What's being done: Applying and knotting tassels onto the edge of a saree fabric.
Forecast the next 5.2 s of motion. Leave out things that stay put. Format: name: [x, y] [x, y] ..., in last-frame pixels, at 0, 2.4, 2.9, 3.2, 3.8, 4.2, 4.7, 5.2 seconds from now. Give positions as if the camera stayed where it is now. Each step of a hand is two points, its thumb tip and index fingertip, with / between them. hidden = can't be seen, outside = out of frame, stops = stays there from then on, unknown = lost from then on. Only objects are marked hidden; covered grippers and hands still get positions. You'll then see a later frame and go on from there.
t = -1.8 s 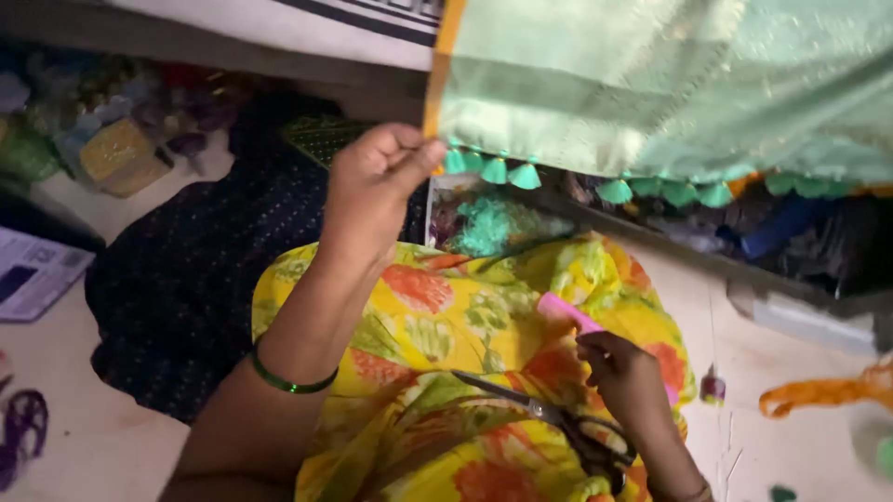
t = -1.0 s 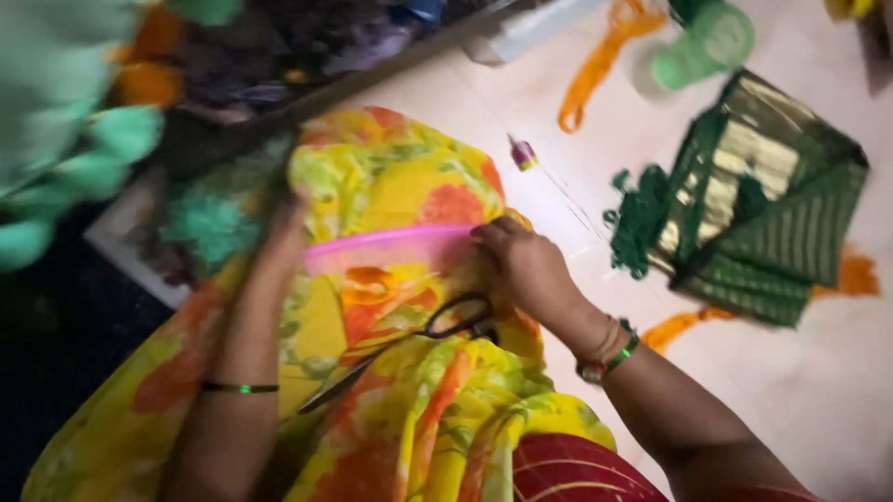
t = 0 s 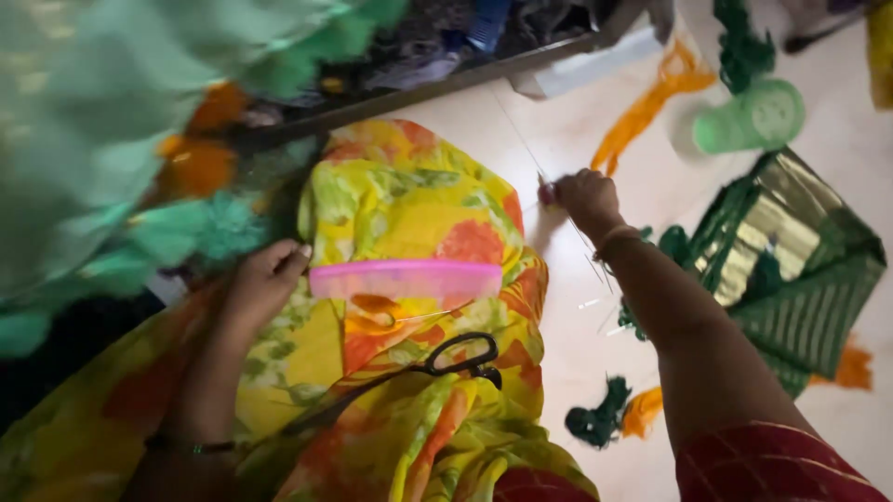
orange thread skein: [645, 109] [392, 96] outside [493, 91] [328, 230] [279, 255] [265, 267] [249, 253]
mint green saree with tassels: [112, 125] [112, 125] [112, 125] [112, 125] outside outside outside outside
left hand: [302, 252]/[301, 256] outside [311, 237]/[327, 151] [341, 297]/[340, 286] [120, 236]/[130, 224] [132, 293]/[94, 257] [120, 312]/[118, 293] [75, 314]/[155, 304]

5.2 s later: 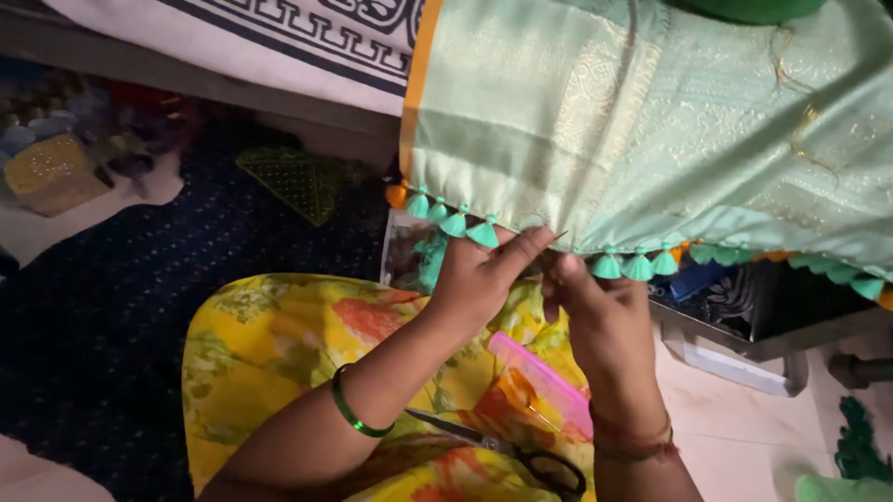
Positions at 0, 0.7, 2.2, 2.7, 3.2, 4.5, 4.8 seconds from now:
orange thread skein: [539, 268] [532, 262] [655, 172] [647, 171] [683, 317] [544, 272] [543, 256]
mint green saree with tassels: [642, 132] [650, 119] [678, 132] [669, 133] [685, 132] [624, 220] [634, 225]
left hand: [543, 234]/[549, 256] [548, 227]/[555, 231] [554, 210]/[572, 217] [548, 200]/[564, 212] [542, 242]/[558, 217] [559, 227]/[549, 223] [562, 219]/[554, 232]
right hand: [570, 259]/[559, 267] [577, 245]/[590, 243] unknown

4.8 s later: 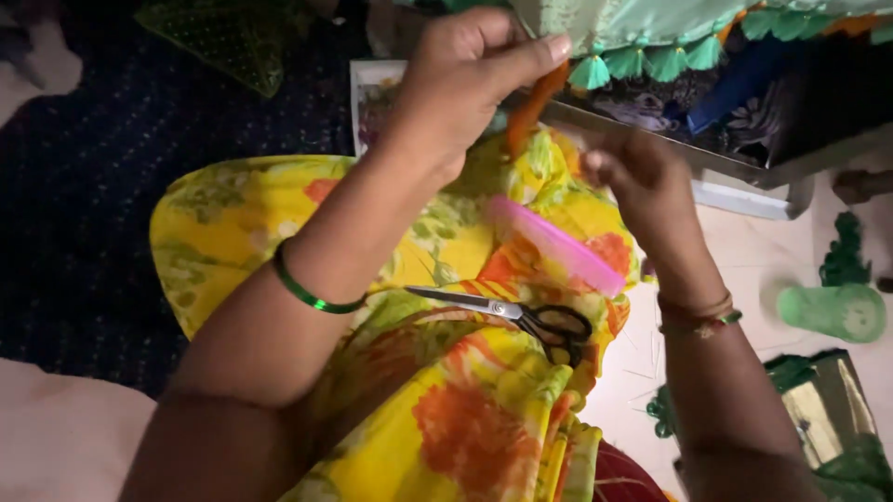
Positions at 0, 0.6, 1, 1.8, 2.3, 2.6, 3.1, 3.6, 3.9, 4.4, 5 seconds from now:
pink comb: [555, 247] [624, 220] [673, 207] [671, 129] [661, 156] [659, 156] [517, 310] [537, 301] stops
orange thread skein: [534, 106] [495, 116] [514, 127] [502, 148] [526, 116] [520, 118] [524, 125] [528, 128] [539, 114] [540, 122] [538, 176]
mint green saree with tassels: [670, 28] outside outside outside outside outside outside outside outside outside outside
left hand: [560, 46]/[548, 70] [565, 38]/[562, 59] [579, 49]/[576, 79] [562, 62]/[544, 82] [557, 59]/[536, 82] [548, 62]/[537, 89] [561, 74]/[563, 102] [525, 145]/[528, 155] [549, 77]/[531, 91] [542, 146]/[527, 137] [564, 106]/[566, 126]
right hand: [595, 170]/[596, 174] [659, 225]/[655, 209] [684, 168]/[664, 149] [641, 133]/[611, 105] [614, 158]/[598, 140] [601, 180]/[589, 173] [533, 316]/[521, 288] [557, 78]/[527, 101] [546, 119]/[542, 117] [571, 74]/[544, 84] [562, 144]/[544, 151]

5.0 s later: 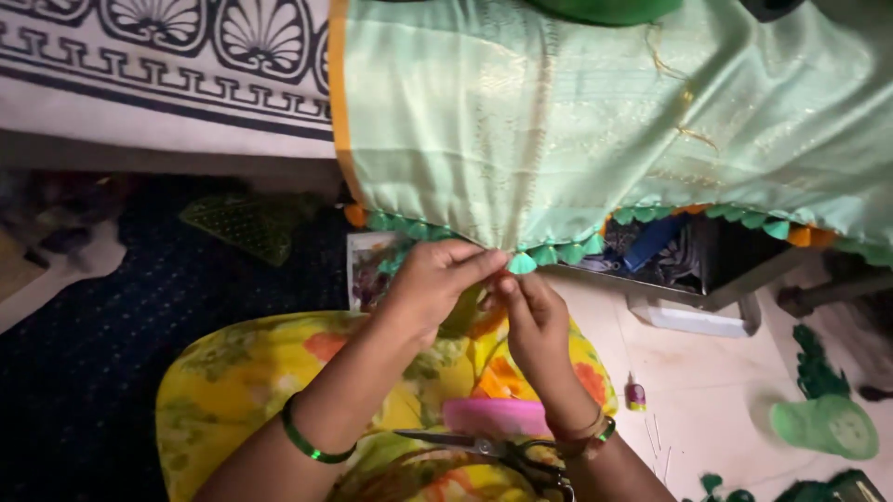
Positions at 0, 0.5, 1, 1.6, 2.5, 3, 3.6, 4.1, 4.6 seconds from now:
orange thread skein: [491, 310] [472, 277] [463, 288] [476, 276] [479, 280] [466, 305] hidden hidden [446, 308]
mint green saree with tassels: [593, 123] [590, 125] [582, 125] [595, 126] [589, 124] [560, 132] [563, 142] stops
left hand: [501, 258]/[507, 270] [487, 247]/[492, 252] [486, 247]/[489, 253] [493, 249]/[495, 255] [494, 248]/[496, 254] [481, 238]/[492, 249] [496, 254]/[506, 263] [500, 247]/[506, 263] [492, 247]/[491, 258]
right hand: [508, 282]/[496, 288] [766, 141]/[766, 135] [717, 59]/[714, 40] [784, 154]/[774, 146] [591, 249]/[600, 258] [765, 370]/[745, 332] [493, 310]/[478, 263] [501, 327]/[517, 285] [515, 311]/[507, 295]

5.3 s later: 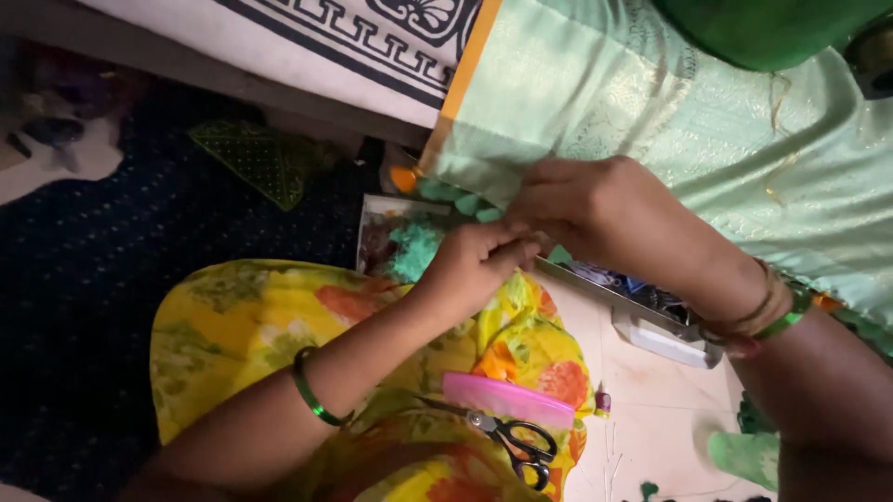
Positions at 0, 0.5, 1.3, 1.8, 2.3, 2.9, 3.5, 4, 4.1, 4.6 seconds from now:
orange thread skein: hidden hidden [542, 263] [542, 263] [541, 263] hidden hidden [534, 265] [526, 274] [532, 267]
mint green saree with tassels: [670, 139] [685, 148] [677, 157] [680, 159] [672, 159] [677, 150] [669, 147] [669, 158] stops
left hand: [535, 255]/[540, 253] [535, 257]/[543, 241] [537, 264]/[537, 254] [528, 259]/[533, 258] [535, 267]/[539, 262] [536, 265]/[537, 257] [542, 266]/[539, 266] [546, 269]/[531, 258] [534, 243]/[523, 241] [537, 249]/[527, 244]
right hand: [536, 233]/[520, 216] [550, 216]/[544, 206] [581, 278]/[566, 265] [560, 237]/[546, 216] [573, 283]/[570, 267] [572, 258]/[546, 236] [566, 258]/[568, 251] [559, 261]/[558, 269] stops

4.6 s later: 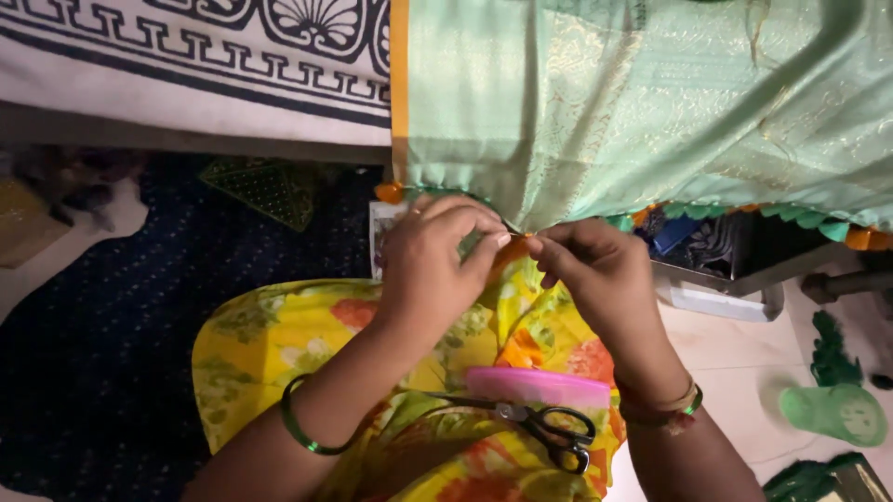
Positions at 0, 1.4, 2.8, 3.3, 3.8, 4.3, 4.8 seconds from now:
orange thread skein: [508, 254] hidden [506, 278] [515, 260] hidden hidden hidden
left hand: [505, 236]/[494, 232] [503, 256]/[502, 244] [502, 250]/[519, 232] [507, 231]/[492, 233] [531, 251]/[532, 239] [507, 241]/[497, 237] [531, 264]/[526, 256]
right hand: [536, 247]/[537, 248] [539, 257]/[528, 240] [558, 259]/[561, 249] [571, 263]/[543, 248] [567, 248]/[559, 232] [530, 245]/[516, 223] [553, 272]/[548, 252]

